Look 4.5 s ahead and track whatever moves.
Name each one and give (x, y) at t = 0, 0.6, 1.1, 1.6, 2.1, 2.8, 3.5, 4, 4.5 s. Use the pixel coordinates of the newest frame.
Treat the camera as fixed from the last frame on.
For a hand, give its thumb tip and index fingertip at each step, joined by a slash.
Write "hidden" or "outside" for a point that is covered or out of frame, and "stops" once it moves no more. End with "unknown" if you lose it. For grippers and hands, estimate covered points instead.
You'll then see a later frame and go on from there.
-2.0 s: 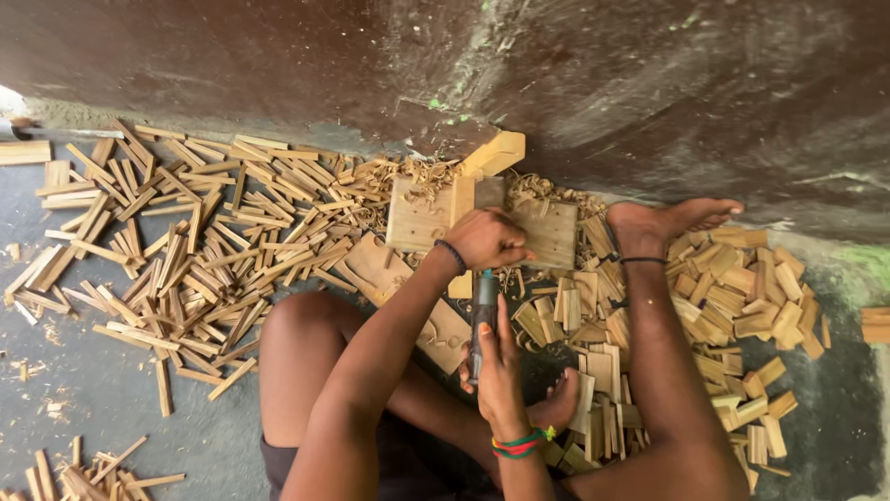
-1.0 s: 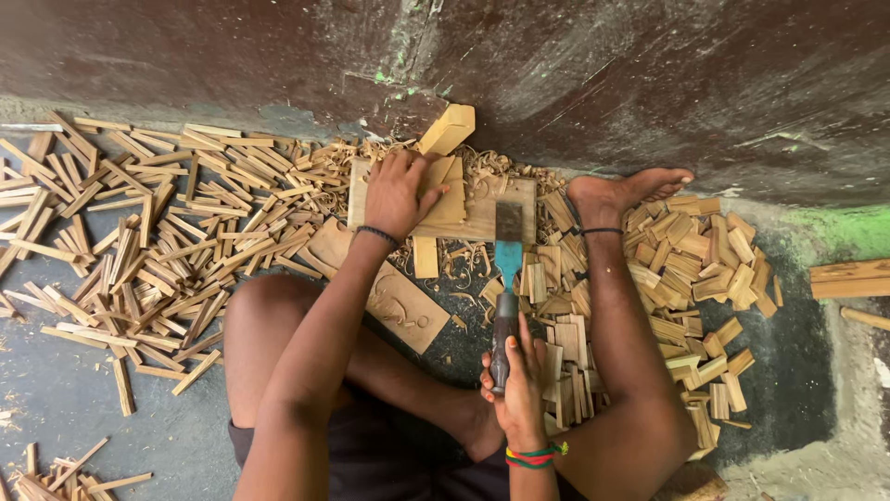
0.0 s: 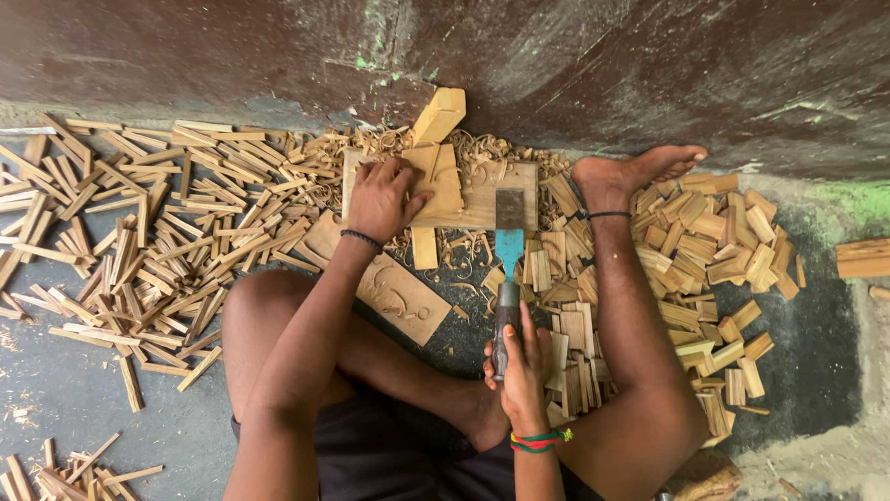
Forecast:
wide chisel with blue blade and dark handle: (509, 281) (504, 281) (504, 279) (502, 279) (502, 278) (502, 277) (509, 281) (467, 288) (465, 284)
left hand: (431, 193)/(416, 177) (433, 214)/(406, 170) (444, 168)/(426, 162) (442, 170)/(421, 176) (446, 169)/(417, 148) (499, 218)/(478, 205) (437, 184)/(426, 152) (524, 286)/(514, 263) (504, 276)/(488, 266)
right hand: (509, 327)/(521, 301) (501, 329)/(516, 301) (496, 330)/(515, 300) (491, 331)/(513, 301) (490, 330)/(514, 301) (488, 330)/(512, 299) (502, 334)/(519, 306) (484, 344)/(485, 311) (488, 337)/(484, 306)

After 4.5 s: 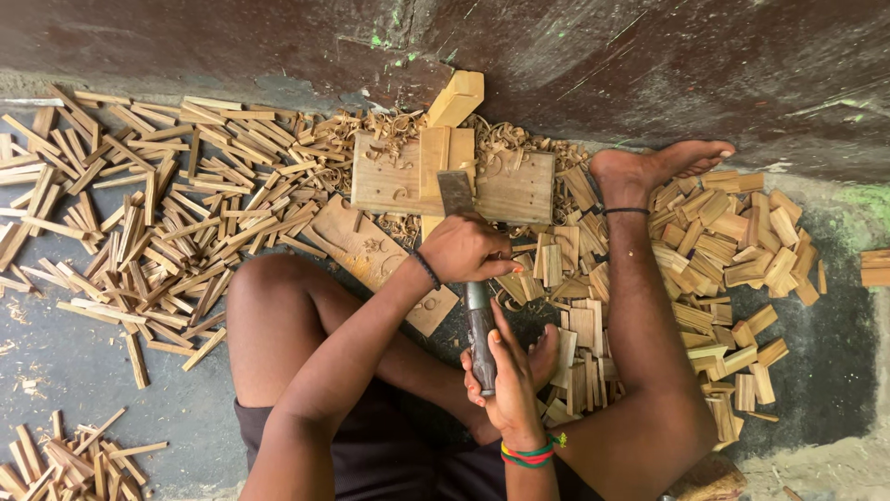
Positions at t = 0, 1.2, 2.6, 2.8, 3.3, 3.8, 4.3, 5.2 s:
wide chisel with blue blade and dark handle: (474, 277) (468, 265) (543, 232) (558, 254) (533, 260) (565, 266) (550, 264) (548, 264)
left hand: (515, 270)/(498, 259) (509, 248)/(493, 242) (460, 209)/(460, 197) (435, 184)/(423, 156) (477, 178)/(462, 161) (473, 166)/(460, 131) (477, 179)/(463, 145) (344, 177)/(333, 184)
right hand: (495, 332)/(492, 300) (476, 323)/(485, 292) (543, 289)/(546, 259) (555, 307)/(563, 277) (531, 312)/(543, 283) (558, 315)/(573, 288) (545, 314)/(558, 287) (542, 314)/(555, 287)

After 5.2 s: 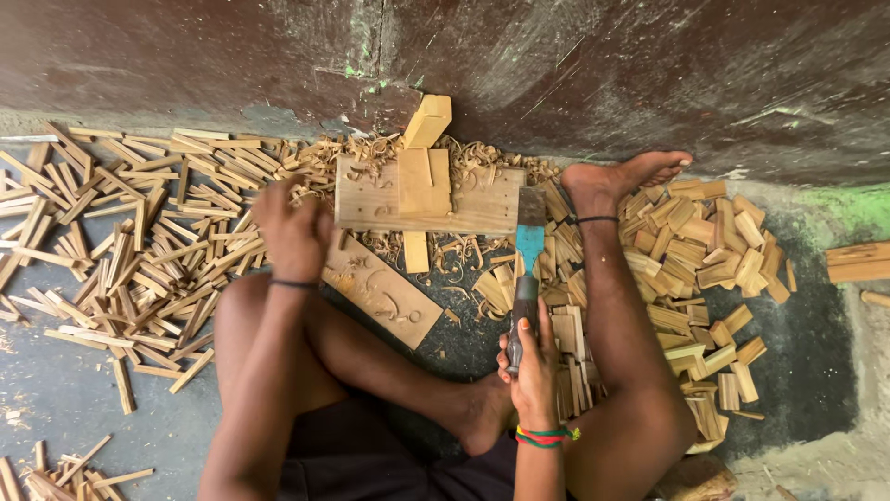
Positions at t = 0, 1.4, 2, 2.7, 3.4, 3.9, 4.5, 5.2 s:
wide chisel with blue blade and dark handle: (527, 274) (502, 274) (503, 274) (505, 276) (463, 287) stops
left hand: (328, 200)/(318, 206) (416, 199)/(404, 184) (423, 201)/(418, 179) (425, 194)/(406, 166) (502, 277)/(495, 266) (501, 271)/(487, 260) (498, 267)/(483, 260) (495, 270)/(465, 267)
right hand: (523, 322)/(535, 296) (501, 320)/(512, 295) (497, 321)/(512, 296) (501, 323)/(516, 296) (482, 341)/(484, 310) (482, 339)/(484, 307) (480, 337)/(481, 307) (470, 341)/(475, 310)

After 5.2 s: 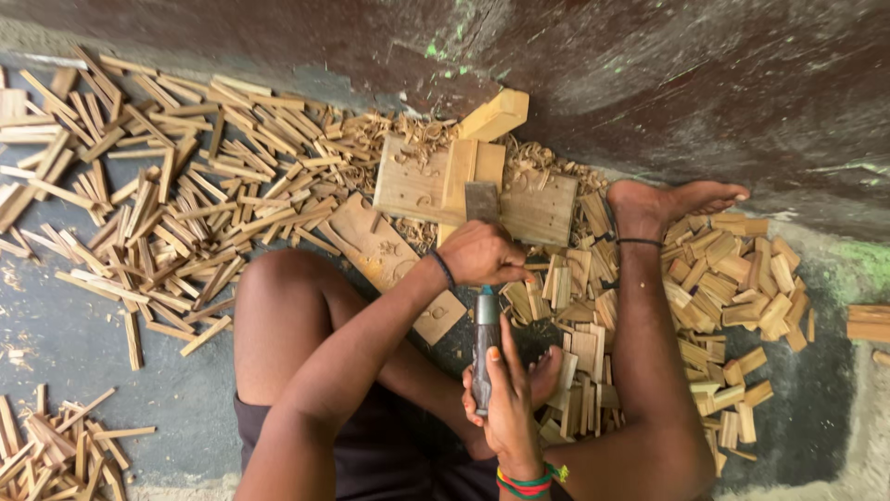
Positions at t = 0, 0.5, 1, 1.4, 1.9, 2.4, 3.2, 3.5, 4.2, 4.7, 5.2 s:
wide chisel with blue blade and dark handle: (487, 291) (479, 289) (478, 281) (476, 252) (489, 252) (523, 296) (499, 290) (495, 290) (487, 270) (480, 253) (500, 251)
left hand: (530, 280)/(498, 271) (527, 274)/(496, 264) (523, 269)/(489, 258) (518, 227)/(493, 223) (542, 247)/(522, 235) (571, 297)/(563, 288) (547, 282)/(525, 276) (543, 281)/(538, 274) (536, 261)/(514, 262) (531, 242)/(501, 238) (534, 244)/(515, 235)
right hand: (495, 350)/(501, 317) (478, 348)/(493, 314) (473, 339)/(490, 307) (469, 296)/(488, 268) (500, 303)/(500, 274) (531, 355)/(536, 319) (510, 349)/(515, 312) (505, 347)/(511, 313) (487, 329)/(501, 295) (477, 304)/(493, 275) (501, 300)/(504, 270)

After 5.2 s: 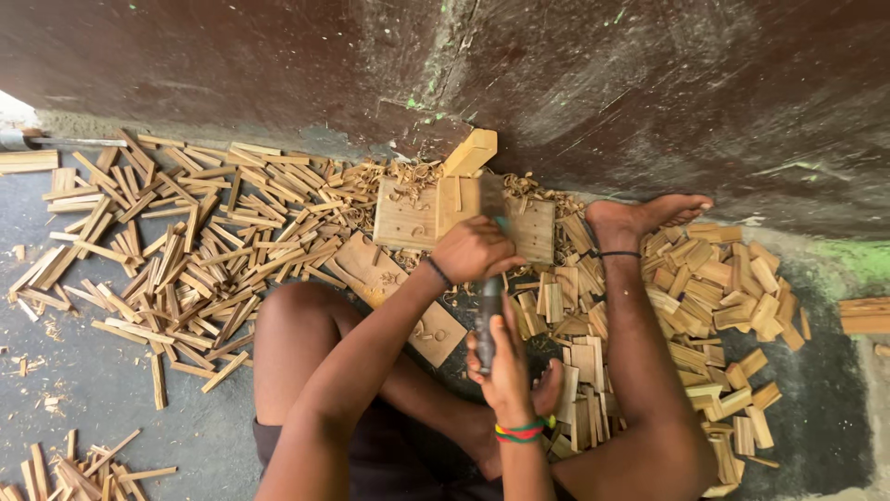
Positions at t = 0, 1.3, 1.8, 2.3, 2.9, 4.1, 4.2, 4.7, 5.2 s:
wide chisel with blue blade and dark handle: (492, 273) (503, 311) (484, 311) (479, 311) (468, 288) (527, 305) (522, 305) (506, 310) (489, 310)
left hand: (523, 263)/(505, 258) (492, 246)/(479, 208) (531, 302)/(516, 287) (523, 299)/(490, 296) (511, 278)/(489, 278) (460, 230)/(454, 207) (457, 226)/(453, 208) (469, 232)/(455, 207) (530, 288)/(507, 284)
right hand: (497, 316)/(499, 290) (511, 363)/(517, 335) (502, 364)/(502, 334) (489, 366)/(495, 333) (471, 338)/(484, 311) (528, 352)/(535, 325) (526, 354)/(532, 327) (514, 363)/(523, 334) (503, 368)/(509, 331)

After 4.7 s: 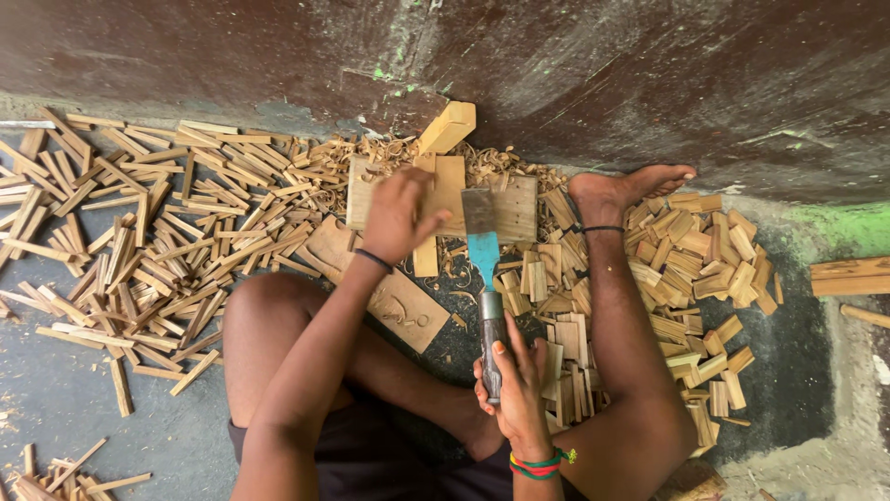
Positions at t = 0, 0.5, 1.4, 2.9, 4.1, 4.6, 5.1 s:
wide chisel with blue blade and dark handle: (488, 289) (470, 290) (471, 293) (474, 287) (456, 290) (473, 287) (458, 282)
left hand: (447, 210)/(431, 183) (512, 267)/(488, 263) (510, 269)/(492, 265) (511, 253)/(483, 259) (499, 260)/(469, 264) (510, 255)/(484, 259) (497, 249)/(471, 256)
right hand: (497, 344)/(506, 313) (486, 350)/(491, 311) (487, 352)/(490, 313) (491, 342)/(498, 303) (461, 343)/(472, 309) (488, 340)/(493, 306) (462, 335)/(474, 301)

